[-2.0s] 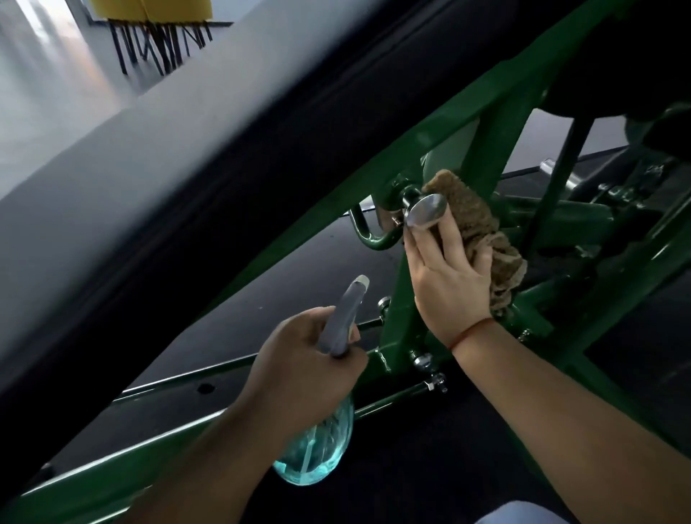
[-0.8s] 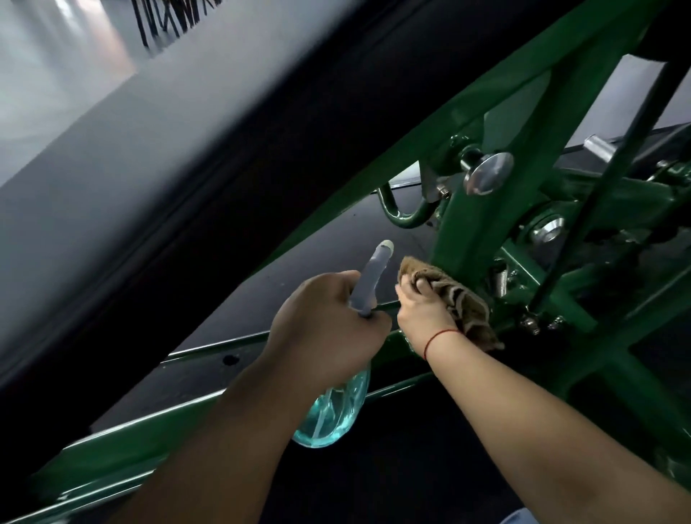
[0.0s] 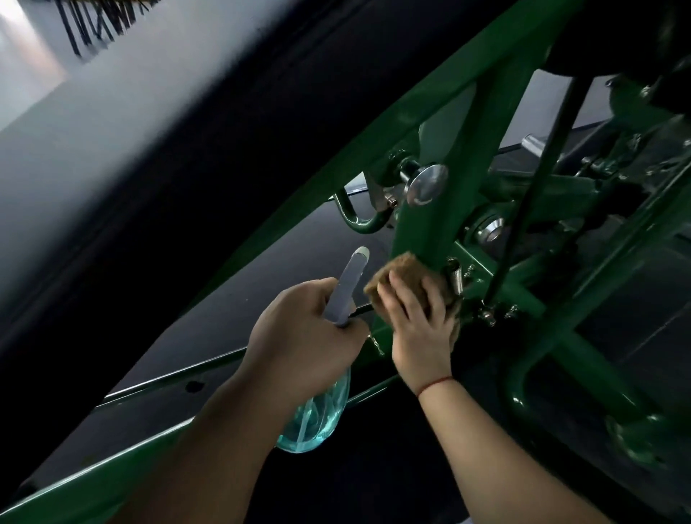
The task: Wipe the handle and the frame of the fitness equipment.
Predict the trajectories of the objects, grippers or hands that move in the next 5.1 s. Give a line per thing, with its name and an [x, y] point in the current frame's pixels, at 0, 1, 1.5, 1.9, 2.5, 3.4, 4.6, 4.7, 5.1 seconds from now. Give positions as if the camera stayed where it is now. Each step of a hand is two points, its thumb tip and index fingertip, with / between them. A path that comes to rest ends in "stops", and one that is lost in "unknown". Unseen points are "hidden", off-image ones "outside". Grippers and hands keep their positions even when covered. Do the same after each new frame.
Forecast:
teal spray bottle with grey trigger: [321, 405] [319, 398] [315, 408] [312, 423] [292, 418] [242, 480] [304, 490] [296, 492] [264, 514]
brown cleaning cloth: [410, 281] [392, 339] [420, 350] [421, 351] [368, 299] [418, 351] [405, 407] [387, 402] [333, 467]
left hand: [355, 320]/[343, 322] [352, 318]/[347, 317] [353, 331]/[341, 333] [350, 341]/[343, 339] [329, 336]/[325, 339] [285, 388]/[270, 392] [348, 428]/[337, 429] [340, 425]/[330, 427] [311, 424]/[298, 432]
right hand: [407, 327]/[386, 284] [403, 331]/[437, 320] [424, 323]/[430, 306] [428, 317]/[425, 307] [375, 324]/[357, 295] [377, 368]/[375, 364] [425, 382]/[439, 367] [405, 379]/[417, 359] [324, 428]/[302, 403]

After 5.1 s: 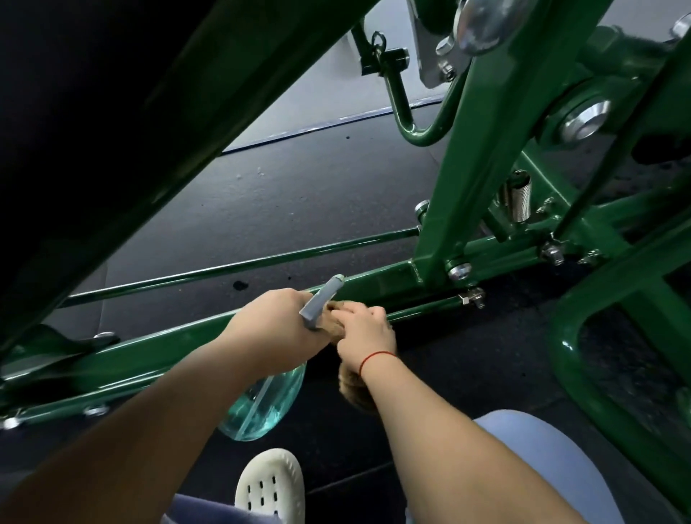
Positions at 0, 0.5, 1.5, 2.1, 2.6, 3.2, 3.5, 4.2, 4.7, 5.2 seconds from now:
teal spray bottle with grey trigger: [271, 391] [264, 418] [176, 518] outside outside outside outside outside outside outside
brown cleaning cloth: [352, 373] [401, 307] [389, 332] [261, 394] [63, 469] [216, 401] [177, 413] [123, 421] [120, 424] [55, 444]
left hand: [325, 325]/[312, 330] [312, 344]/[304, 341] [223, 435]/[230, 420] [47, 495]/[66, 478] outside outside [1, 494]/outside outside [31, 487]/[23, 499] [26, 489]/[7, 502]
right hand: [347, 338]/[330, 312] [416, 327]/[409, 290] [393, 338]/[396, 297] [234, 365]/[241, 333] [18, 438]/[24, 389] [194, 375]/[197, 352] [165, 393]/[177, 354] [107, 405]/[122, 360] [108, 406]/[118, 361] [31, 423]/[34, 386]

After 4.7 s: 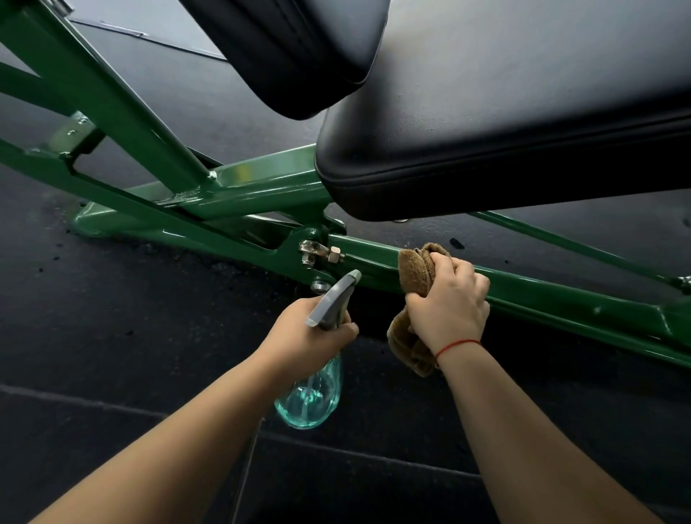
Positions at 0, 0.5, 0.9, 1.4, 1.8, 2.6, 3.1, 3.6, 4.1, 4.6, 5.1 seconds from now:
teal spray bottle with grey trigger: [312, 382] [312, 383] [300, 393] [326, 388] [358, 387] [336, 375] [337, 378] [357, 387] [359, 390] [359, 381] [392, 405]
brown cleaning cloth: [410, 313] [363, 299] [463, 321] [387, 308] [491, 299] [450, 281] [374, 264] [452, 280] [549, 307] [495, 292] [543, 302]
left hand: [351, 328]/[342, 336] [339, 327]/[337, 330] [328, 335]/[335, 331] [346, 327]/[349, 325] [379, 327]/[388, 322] [358, 319]/[364, 313] [360, 322]/[364, 316] [379, 330]/[387, 325] [380, 334]/[389, 329] [381, 326]/[391, 320] [411, 343]/[421, 337]
right hand: [412, 290]/[435, 253] [360, 267]/[364, 234] [460, 276]/[455, 283] [383, 271]/[367, 240] [498, 263]/[492, 263] [435, 255]/[447, 251] [377, 269]/[357, 252] [475, 281]/[437, 274] [548, 298]/[566, 277] [489, 283]/[481, 263] [536, 290]/[544, 275]

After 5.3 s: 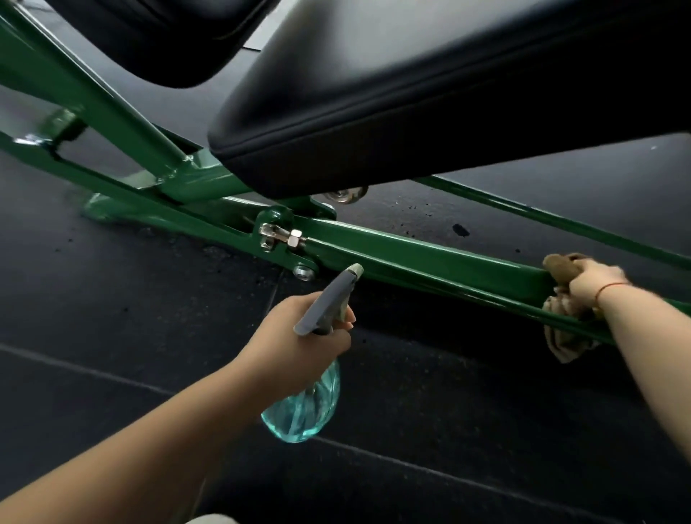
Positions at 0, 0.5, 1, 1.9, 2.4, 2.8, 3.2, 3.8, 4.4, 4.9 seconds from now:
teal spray bottle with grey trigger: [308, 398] [177, 420] [81, 354] [124, 312] [104, 334] [96, 340] [81, 320] [3, 317] [22, 327] outside
brown cleaning cloth: [567, 305] [416, 247] [247, 279] [208, 131] [176, 190] [201, 267] [185, 244] [22, 174] [145, 249] [117, 215]
left hand: [339, 334]/[351, 327] [216, 343]/[223, 333] [126, 283]/[129, 282] [137, 246]/[141, 255] [119, 270]/[106, 282] [113, 264]/[105, 278] [98, 249]/[85, 258] [2, 246]/outside [29, 256]/[25, 254] outside
right hand: [565, 289]/[573, 271] [412, 236]/[377, 213] [234, 226]/[226, 250] [195, 146]/[221, 132] [192, 222]/[175, 192] [200, 245]/[224, 228] [198, 232]/[184, 228] [45, 169]/[33, 165] [138, 221]/[143, 193] [109, 189]/[117, 167]

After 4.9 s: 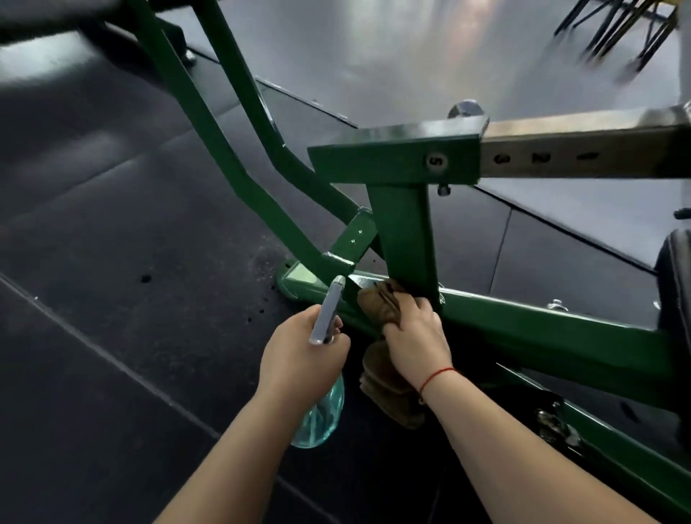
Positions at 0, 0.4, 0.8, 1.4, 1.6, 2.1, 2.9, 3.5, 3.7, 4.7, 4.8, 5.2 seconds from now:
teal spray bottle with grey trigger: [322, 405] [269, 402] [259, 419] [206, 489] [223, 502] [215, 454] [4, 255] [52, 90] [61, 94] [70, 109] [58, 101] outside
brown cleaning cloth: [384, 346] [328, 250] [321, 245] [357, 245] [301, 231] [327, 254] [184, 69] [226, 113] [170, 45] [236, 202] [209, 112] outside
left hand: [334, 336]/[337, 338] [276, 319]/[272, 333] [265, 336]/[270, 338] [233, 345]/[239, 351] [254, 345]/[257, 354] [239, 303]/[224, 313] [57, 118]/outside [57, 90]/[24, 87] [72, 90]/[45, 88] [82, 108]/[84, 92] [75, 99]/[78, 75] outside
right hand: [390, 323]/[389, 296] [344, 285]/[335, 240] [322, 284]/[291, 246] [298, 277]/[287, 265] [312, 277]/[283, 251] [335, 301]/[313, 284] [192, 128]/[160, 103] [204, 170]/[185, 155] [175, 114]/[135, 67] [237, 174]/[218, 168] [227, 87]/[194, 51] outside

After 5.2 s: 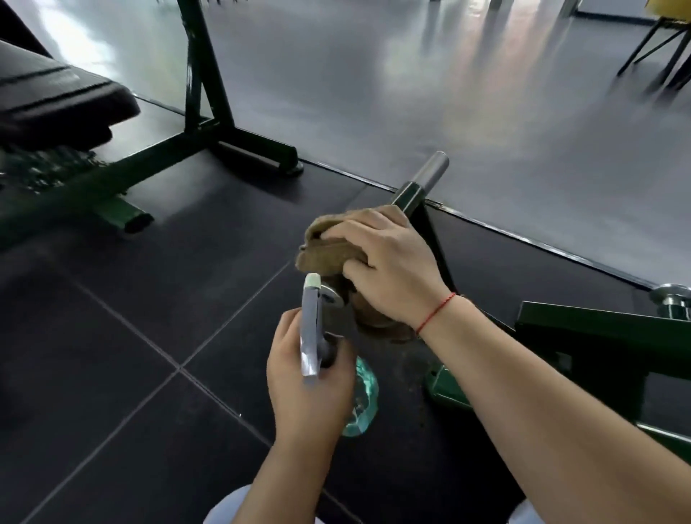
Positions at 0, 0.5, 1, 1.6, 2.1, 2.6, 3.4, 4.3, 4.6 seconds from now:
teal spray bottle with grey trigger: [356, 387] [347, 381] [352, 381] [342, 406] [344, 402] [380, 431] [401, 422] [355, 419] [356, 419]
brown cleaning cloth: [343, 263] [355, 266] [378, 247] [376, 294] [376, 324] [416, 276] [486, 331] [434, 299] [442, 274]
left hand: [337, 337]/[341, 332] [331, 322]/[318, 311] [340, 300]/[329, 318] [357, 304]/[381, 310] [352, 304]/[349, 320] [381, 331]/[384, 327] [400, 352]/[393, 367] [362, 344]/[354, 359] [362, 345]/[351, 359]
right hand: [347, 252]/[324, 233] [307, 243]/[333, 235] [371, 252]/[380, 230] [398, 259]/[379, 252] [383, 270]/[371, 280] [429, 221]/[421, 219] [501, 303]/[488, 280] [419, 323]/[404, 316] [389, 300]/[384, 279]

